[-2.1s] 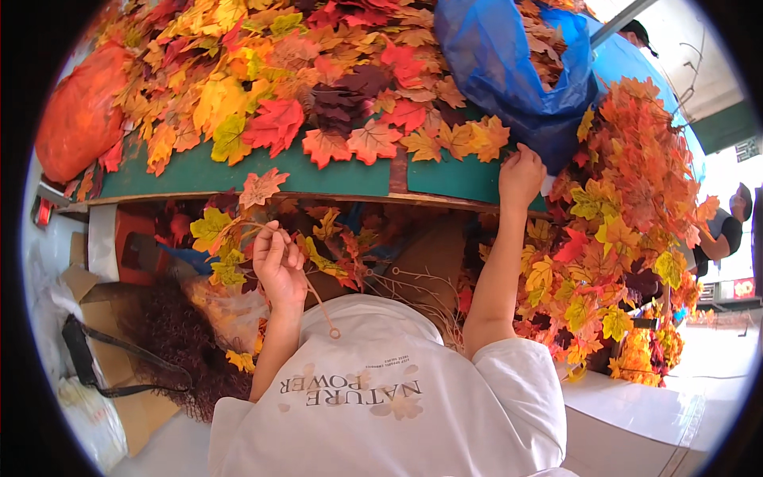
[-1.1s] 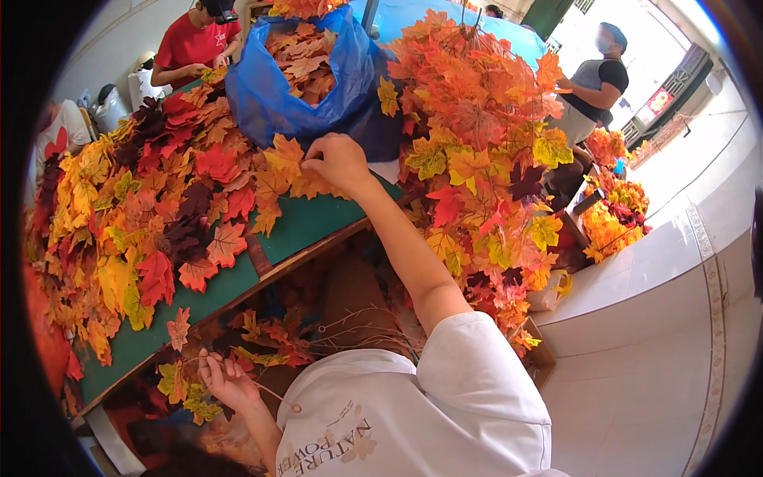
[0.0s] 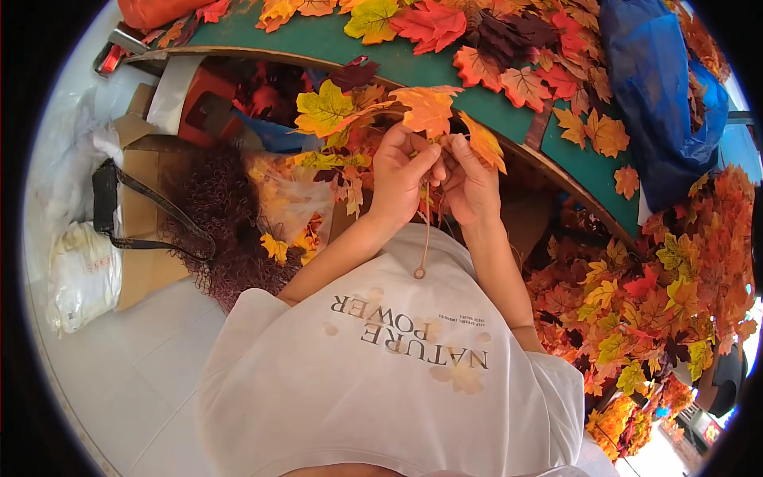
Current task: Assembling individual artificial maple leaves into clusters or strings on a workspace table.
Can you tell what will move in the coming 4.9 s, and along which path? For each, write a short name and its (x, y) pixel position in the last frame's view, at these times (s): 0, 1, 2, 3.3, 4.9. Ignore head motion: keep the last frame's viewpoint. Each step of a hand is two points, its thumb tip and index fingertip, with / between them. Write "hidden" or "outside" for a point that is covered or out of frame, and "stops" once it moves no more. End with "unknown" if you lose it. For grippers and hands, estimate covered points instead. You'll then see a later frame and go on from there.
brown plastic garland stem with maple leaves: (376, 113) (378, 111) (396, 99) (331, 87) (350, 84)
yellow-orange maple leaf: (482, 141) (485, 153) (483, 138) (341, 83) (341, 72)
left hand: (436, 146)/(431, 131) (437, 145)/(432, 125) (439, 158)/(444, 136) (371, 109)/(370, 95) (377, 108)/(379, 91)
right hand: (461, 137)/(451, 137) (455, 144)/(449, 145) (451, 139)/(454, 128) (531, 73)/(528, 63) (587, 76)/(585, 76)

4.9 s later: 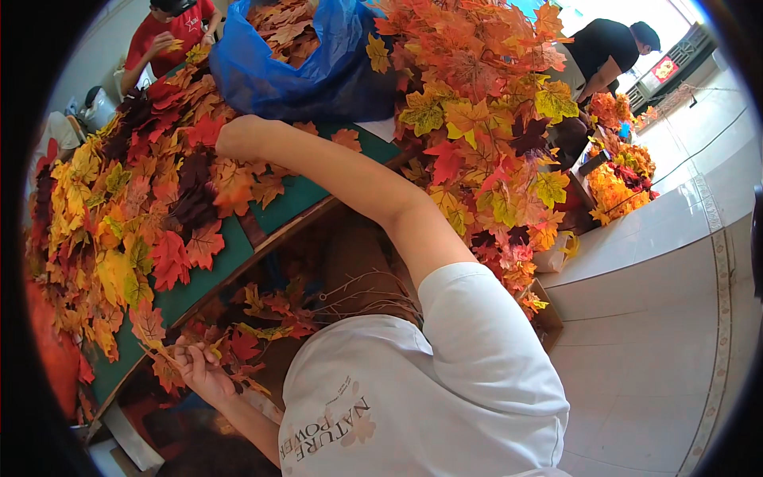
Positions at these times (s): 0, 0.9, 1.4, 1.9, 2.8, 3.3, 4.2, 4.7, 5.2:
brown plastic garland stem with maple leaves: (169, 352) (172, 348) (182, 352) (184, 354) (187, 351) (189, 353) (217, 360) (209, 351) (197, 343)
yellow-orange maple leaf: (161, 349) (167, 346) (196, 325) (198, 324) (204, 327) (209, 331) (247, 373) (229, 369) (215, 368)
orange maple leaf with red edges: hidden (255, 101) (234, 290) (233, 290) (237, 294) (237, 293) (219, 381) (208, 357) (198, 338)
left hand: (191, 345)/(182, 335) (200, 340)/(187, 327) (221, 331)/(205, 322) (217, 333)/(207, 323) (220, 332)/(213, 323) (221, 329)/(214, 326) (239, 338)/(240, 335) (234, 330)/(227, 322) (226, 340)/(212, 324)
right hand: (236, 151)/(236, 151) (223, 117)/(223, 119) (221, 310)/(217, 301) (221, 308)/(215, 303) (224, 310)/(219, 306) (229, 323)/(223, 313) (258, 320)/(243, 311) (297, 135)/(292, 129) (263, 177)/(256, 174)

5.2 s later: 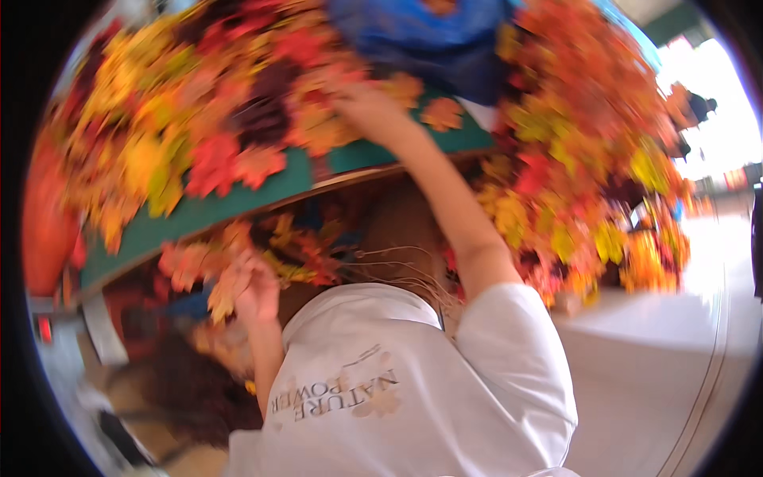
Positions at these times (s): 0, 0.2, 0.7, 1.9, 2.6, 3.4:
brown plastic garland stem with maple leaves: (212, 262) (213, 260) (210, 258) (215, 251) (229, 250) (224, 239)
yellow-orange maple leaf: (223, 293) (224, 299) (220, 295) (214, 296) (231, 274) (211, 277)
orange maple leaf with red edges: (215, 256) (218, 259) (213, 262) (207, 244) (227, 231) (215, 230)
orange veined maple leaf: hidden (335, 86) (367, 49) (304, 223) (316, 221) (305, 225)
left hand: (245, 268)/(235, 246) (243, 263)/(233, 242) (243, 259)/(237, 238) (264, 258)/(254, 231) (278, 251)/(268, 227) (266, 254)/(252, 230)
right hand: (346, 113)/(340, 106) (337, 103)/(333, 98) (368, 61)/(378, 52) (280, 236)/(277, 229) (291, 230)/(284, 227) (275, 246)/(274, 252)

